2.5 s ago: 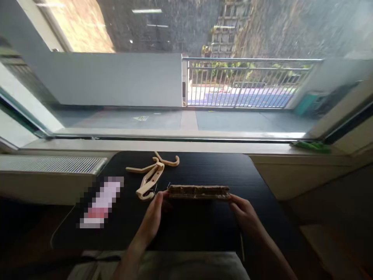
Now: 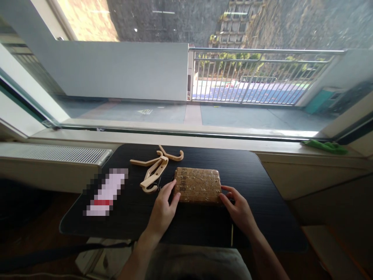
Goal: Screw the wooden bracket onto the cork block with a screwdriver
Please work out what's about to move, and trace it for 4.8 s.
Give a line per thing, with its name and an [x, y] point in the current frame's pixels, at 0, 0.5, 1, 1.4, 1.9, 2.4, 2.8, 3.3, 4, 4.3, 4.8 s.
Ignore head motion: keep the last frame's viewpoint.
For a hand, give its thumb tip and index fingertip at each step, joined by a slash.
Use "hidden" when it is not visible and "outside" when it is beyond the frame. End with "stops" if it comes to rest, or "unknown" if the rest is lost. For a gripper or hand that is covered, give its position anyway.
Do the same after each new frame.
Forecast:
wooden hook bracket: [155, 173] [155, 173] [157, 173] [157, 173] [165, 180] [171, 186] [173, 186] [180, 184] [184, 184] [186, 190] [191, 190]
black-handled screwdriver: [232, 230] [232, 229] [231, 230] [233, 230] [233, 230] [232, 231] [232, 231] [231, 235] [221, 202] [210, 194] [212, 195]
left hand: [177, 192]/[178, 183] [179, 193]/[181, 186] [151, 185]/[146, 183] [149, 179]/[146, 178] [148, 167]/[144, 159] [165, 165]/[164, 155] [168, 168]/[161, 158] [170, 168]/[168, 158] [172, 189]/[167, 183] [187, 209]/[186, 208] [190, 209]/[194, 203]
right hand: [221, 193]/[220, 188] [223, 192]/[221, 190] [223, 193]/[220, 193] [225, 194]/[222, 193] [225, 195]/[222, 193] [225, 195]/[222, 194] [224, 195]/[221, 194] [218, 197]/[216, 189] [198, 177]/[194, 173] [190, 169]/[186, 168] [190, 170]/[190, 171]

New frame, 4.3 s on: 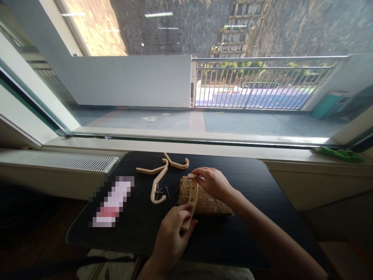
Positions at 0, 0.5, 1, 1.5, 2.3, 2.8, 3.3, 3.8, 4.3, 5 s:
black-handled screwdriver: [217, 204] [218, 204] [211, 203] [216, 204] [215, 205] [214, 203] [234, 197] [233, 218] [222, 228] [219, 230]
left hand: [192, 219]/[191, 219] [195, 220]/[200, 213] [182, 219]/[185, 213] [192, 219]/[196, 212] [194, 215]/[198, 209] [191, 214]/[198, 208] [193, 215]/[198, 207] [194, 215]/[199, 207] [193, 214]/[199, 206] [151, 186]/[153, 181]
right hand: [195, 176]/[191, 175] [195, 177]/[195, 178] [188, 176]/[188, 176] [194, 177]/[193, 176] [196, 179]/[195, 176] [192, 186]/[195, 180] [227, 171]/[223, 175] [212, 184]/[210, 185] [197, 195]/[194, 190] [194, 196]/[195, 190]

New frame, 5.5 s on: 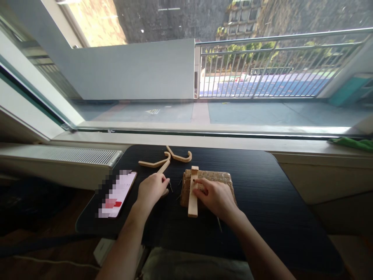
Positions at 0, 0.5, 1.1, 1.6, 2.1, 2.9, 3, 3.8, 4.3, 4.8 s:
black-handled screwdriver: [219, 222] [217, 218] [233, 194] [232, 194] [230, 194] [228, 181] [220, 173] [193, 170] [192, 171] [190, 170]
left hand: [168, 179]/[165, 186] [168, 180]/[164, 184] [169, 180]/[168, 183] [188, 176]/[188, 179] [190, 176]/[191, 179] [191, 180]/[196, 181] [191, 180]/[196, 180] [191, 181]/[195, 181] [191, 182]/[195, 183] [192, 181]/[195, 184]
right hand: [195, 188]/[194, 182] [204, 185]/[200, 179] [233, 169]/[230, 168] [232, 170]/[230, 168] [230, 170]/[228, 170] [228, 155]/[229, 155] [222, 147]/[219, 150] [195, 142]/[191, 151] [190, 148]/[189, 158] [188, 148]/[186, 159]

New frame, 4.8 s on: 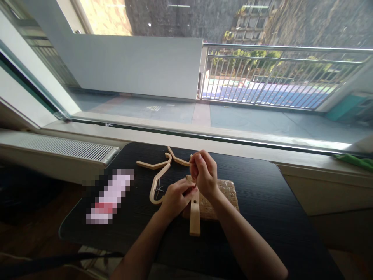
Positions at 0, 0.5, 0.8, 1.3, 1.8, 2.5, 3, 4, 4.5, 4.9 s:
wooden hook bracket: [195, 203] [195, 204] [195, 203] [195, 203] [195, 203] [195, 203] [195, 203] [205, 204] stops
small dark screw: [195, 187] [195, 187] hidden hidden hidden hidden [203, 191] stops
left hand: [194, 188]/[197, 191] [195, 188]/[198, 190] [195, 187]/[198, 190] [194, 188]/[198, 190] [194, 188]/[198, 192] [195, 188]/[197, 193] [188, 182]/[191, 190] [200, 180]/[198, 186] [200, 180]/[203, 180] [203, 185]/[203, 186]
right hand: [196, 154]/[192, 165] [193, 154]/[196, 169] [192, 155]/[196, 169] [185, 159]/[191, 174] [185, 162]/[191, 176] [190, 163]/[196, 176] [192, 164]/[192, 177] [194, 171]/[188, 176] [221, 173]/[214, 165] [225, 195]/[222, 184]

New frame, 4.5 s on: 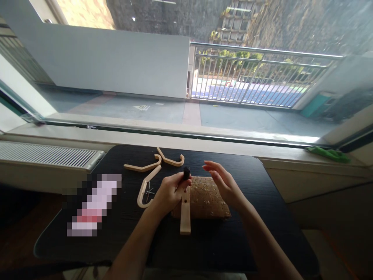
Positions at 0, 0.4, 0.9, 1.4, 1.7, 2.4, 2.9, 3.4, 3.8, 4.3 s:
cork block: [202, 198] [202, 198] [203, 197] [213, 198] [215, 196] stops
black-handled screwdriver: [186, 173] [188, 180] [184, 180] [194, 183] [200, 176] [203, 179] [202, 184] [200, 183] [202, 181] [201, 175]
small dark screw: hidden hidden hidden hidden hidden [165, 271] [165, 271] [167, 236] [169, 208] hidden
left hand: [190, 180]/[192, 180] [192, 185]/[193, 186] [188, 184]/[190, 182] [199, 186]/[200, 183] [203, 181]/[206, 178] [207, 181]/[209, 177] [155, 242]/[151, 242] [163, 211]/[164, 215] [161, 181]/[161, 184] [178, 173]/[179, 179]
right hand: [210, 172]/[203, 164] [214, 192]/[212, 182] [212, 194]/[214, 180] [218, 191]/[219, 179] [223, 190]/[224, 179] [207, 173]/[198, 169] [202, 178]/[195, 179] [200, 177]/[194, 177] [202, 174]/[196, 175] [199, 168]/[191, 164]

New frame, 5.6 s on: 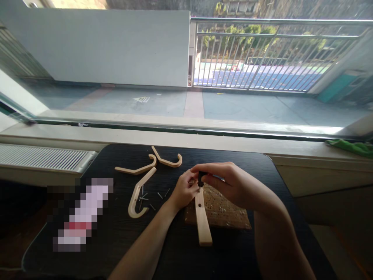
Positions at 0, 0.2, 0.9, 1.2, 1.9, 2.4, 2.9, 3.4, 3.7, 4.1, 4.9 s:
wooden hook bracket: [200, 208] [203, 201] [204, 200] [203, 201] stops
black-handled screwdriver: [201, 180] [203, 175] [206, 170] [206, 170] [207, 173] [206, 175] [206, 175] [205, 175] stops
left hand: [198, 184]/[202, 179] [198, 177]/[203, 171] [201, 176]/[202, 170] [202, 174]/[204, 173] [198, 173]/[204, 175] [199, 173]/[204, 175] [197, 173]/[204, 176] [197, 174]/[204, 174] [196, 172]/[203, 172] [197, 173]/[203, 174] [196, 174]/[202, 176]
right hand: [201, 178]/[186, 172] [204, 172]/[191, 167] [207, 167]/[195, 160] [209, 170]/[196, 156] [208, 174]/[195, 165] [208, 175]/[197, 172] [208, 176]/[194, 164] [204, 177]/[193, 161] stops

